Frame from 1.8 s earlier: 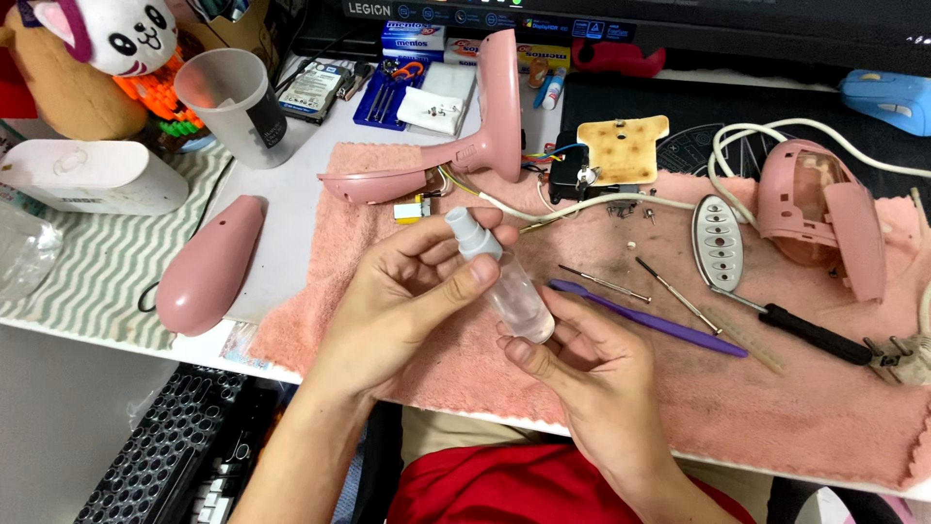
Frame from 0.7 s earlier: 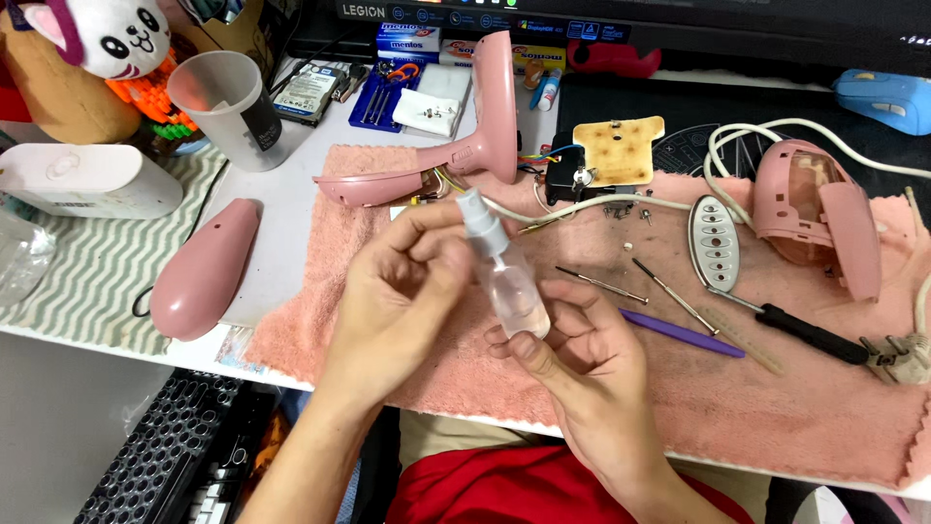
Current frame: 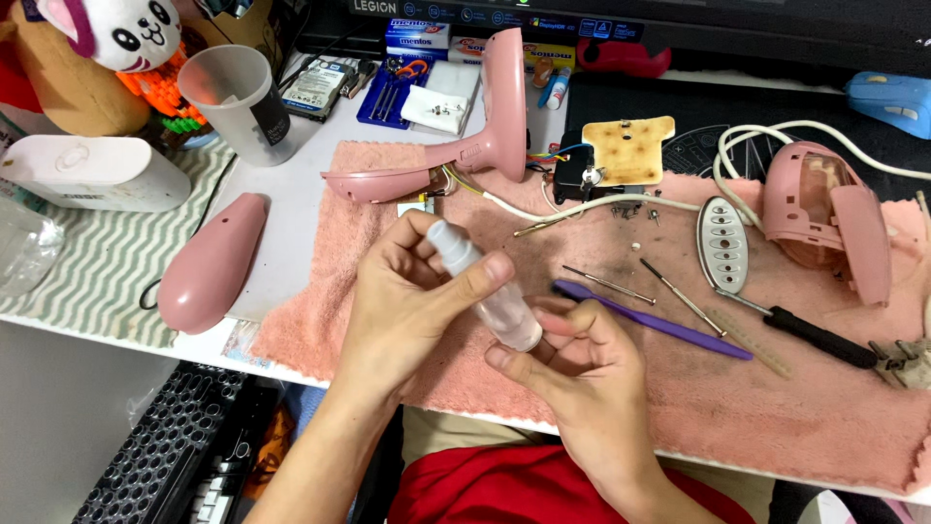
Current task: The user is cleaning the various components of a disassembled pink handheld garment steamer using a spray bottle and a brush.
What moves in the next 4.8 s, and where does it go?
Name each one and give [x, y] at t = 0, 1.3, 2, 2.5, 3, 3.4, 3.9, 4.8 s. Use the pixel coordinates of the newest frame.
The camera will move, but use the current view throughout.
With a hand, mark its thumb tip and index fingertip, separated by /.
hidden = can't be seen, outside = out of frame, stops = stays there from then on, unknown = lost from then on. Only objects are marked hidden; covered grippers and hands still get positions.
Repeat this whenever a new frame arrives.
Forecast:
small clear spray bottle: [490, 291] [513, 279] [506, 275] [497, 267] [494, 264] [493, 263] [492, 269] [497, 289]
left hand: [503, 264]/[457, 254] [493, 254]/[518, 222] [475, 250]/[501, 211] [468, 243]/[490, 203] [462, 240]/[487, 201] [465, 238]/[488, 201] [460, 237]/[484, 201] [465, 231]/[502, 212]
right hand: [501, 362]/[543, 341] [511, 354]/[560, 340] [575, 297]/[493, 322] [549, 314]/[508, 309] [547, 309]/[511, 295] [544, 316]/[515, 275] [570, 295]/[489, 289] [520, 360]/[508, 303]

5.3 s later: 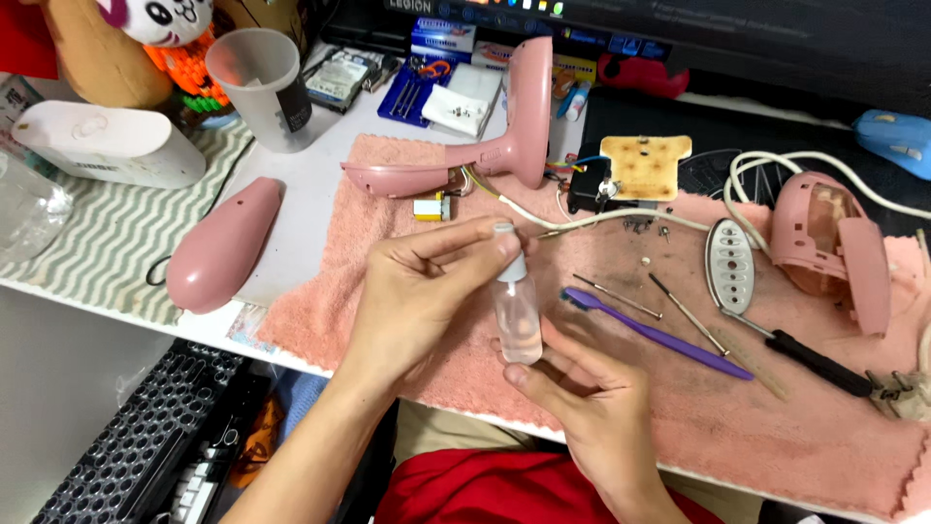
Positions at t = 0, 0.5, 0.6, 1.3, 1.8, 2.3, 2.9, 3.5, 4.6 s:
small clear spray bottle: [516, 298] [522, 308] [517, 314] [587, 339] [589, 328] [570, 346] [564, 318] [537, 335] [443, 212]
pink oval plastic ring: hidden hidden hidden [448, 293] [455, 286] [461, 284] [484, 309] [450, 260] [488, 310]
left hand: [515, 249]/[522, 225] [506, 251]/[520, 232] [505, 253]/[514, 236] [491, 312]/[476, 218] [487, 316]/[473, 225] [480, 320]/[479, 225] [482, 332]/[506, 239] [437, 229]/[426, 196] [506, 335]/[505, 279]
right hand: [514, 377]/[534, 319] [525, 390]/[532, 330] [519, 395]/[526, 336] [589, 348]/[591, 254] [557, 336]/[560, 270] [550, 355]/[541, 298] [547, 341]/[530, 278] [520, 345]/[505, 289] [603, 260]/[599, 232]

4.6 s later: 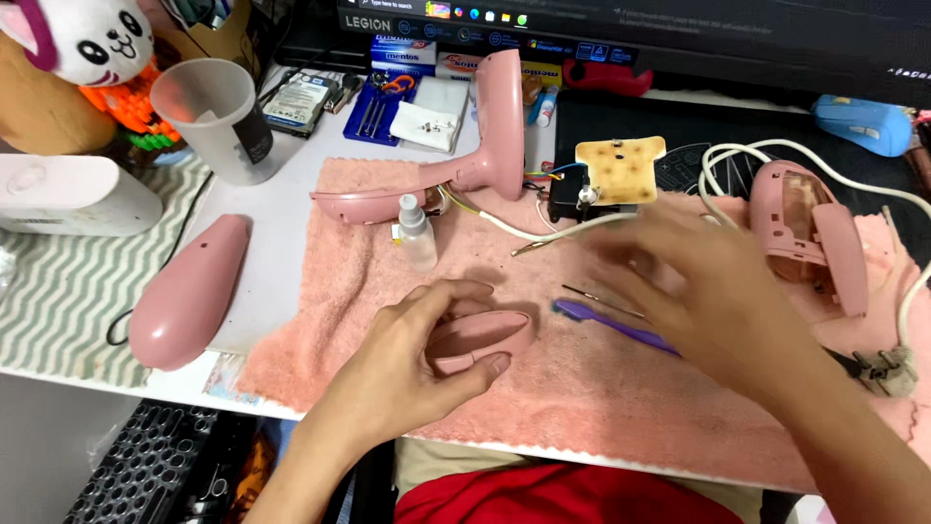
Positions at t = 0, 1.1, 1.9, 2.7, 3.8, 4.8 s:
pink oval plastic ring: [477, 339] [506, 340] [506, 340] [511, 336] [510, 321] [518, 324]
purple toothbrush: [640, 335] [593, 312] [579, 284] [601, 273] [511, 350] [575, 350]
left hand: [499, 363]/[492, 304] [531, 368]/[507, 260] [529, 368]/[506, 263] [534, 368]/[510, 256] [514, 367]/[481, 253] [517, 372]/[494, 261]
right hand: [590, 275]/[583, 246] [618, 318]/[610, 299] [575, 294]/[595, 281] [599, 284]/[606, 274] [538, 349]/[526, 331] [584, 363]/[583, 347]

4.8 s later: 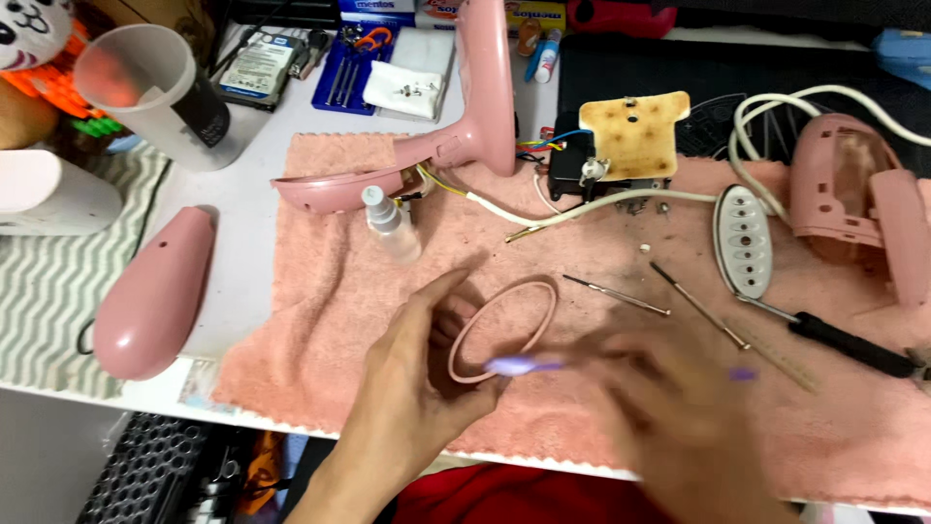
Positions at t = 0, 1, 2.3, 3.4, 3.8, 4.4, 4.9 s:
pink oval plastic ring: [503, 330] [507, 326] [488, 306] [449, 369] [443, 351] [426, 342] [401, 366]
purple toothbrush: [567, 365] [613, 313] [607, 314] [516, 390] [506, 413] [581, 370] [561, 392]
left hand: [504, 383]/[475, 259] [499, 352]/[497, 285] [482, 319]/[484, 295] [438, 273]/[481, 335] [430, 262]/[471, 305] [357, 255]/[453, 252] [332, 434]/[454, 329]
right hand: [581, 371]/[579, 354] [613, 315]/[616, 305] [604, 323]/[597, 313] [544, 398]/[533, 386] [534, 416]/[517, 396] [583, 360]/[592, 369] [566, 390]/[563, 385]

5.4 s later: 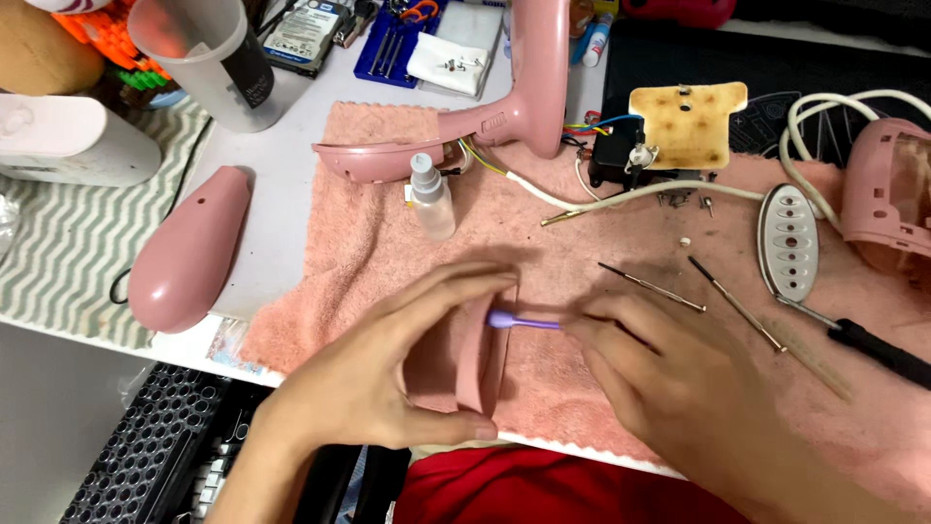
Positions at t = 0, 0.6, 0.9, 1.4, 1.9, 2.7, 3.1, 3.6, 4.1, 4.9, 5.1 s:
pink oval plastic ring: [484, 354] [502, 349] [501, 340] [488, 339] [481, 336] [498, 338] [500, 309] [536, 298] [495, 291] [473, 304] [475, 310]
purple toothbrush: [560, 326] [571, 321] [564, 330] [557, 298] [554, 342] [610, 327] [596, 328] [581, 362] [561, 350] [552, 348] [545, 337]
left hand: [502, 436]/[524, 282] [512, 436]/[526, 275] [511, 431]/[526, 272] [496, 431]/[509, 261] [490, 428]/[495, 248] [512, 393]/[517, 232] [502, 330]/[518, 287] [520, 312]/[549, 307] [476, 283]/[509, 260] [483, 351]/[459, 273] [485, 352]/[470, 286]
right hand: [581, 337]/[571, 328] [600, 360]/[574, 339] [588, 353]/[576, 344] [574, 331]/[565, 316] [593, 334]/[587, 331] [658, 338]/[620, 327] [623, 340]/[598, 319] [605, 388]/[585, 363] [585, 379]/[570, 353] [587, 372]/[567, 345] [580, 360]/[560, 340]

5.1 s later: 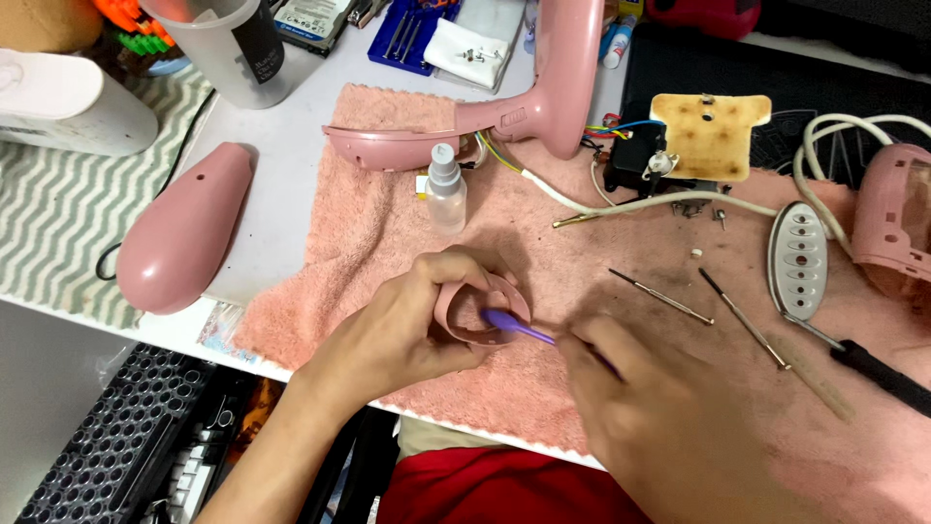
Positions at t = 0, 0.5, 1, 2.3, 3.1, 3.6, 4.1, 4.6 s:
pink oval plastic ring: [482, 309] [476, 306] [475, 301] [502, 312] [499, 320] [491, 333] [498, 279] [519, 286]
purple toothbrush: [551, 341] [571, 357] [563, 340] [554, 394] [567, 264] [567, 274] [556, 320] [573, 356]
left hand: [488, 352]/[479, 284] [483, 352]/[468, 275] [489, 354]/[472, 265] [513, 401]/[521, 239] [504, 404]/[522, 241] [492, 410]/[528, 267] [488, 269]/[497, 234] [524, 296]/[532, 257]
right hand: [586, 366]/[566, 345] [599, 384]/[589, 369] [595, 378]/[566, 346] [585, 412]/[561, 380] [582, 288]/[584, 289] [597, 291]/[576, 276] [580, 342]/[555, 324] [607, 390]/[591, 352]

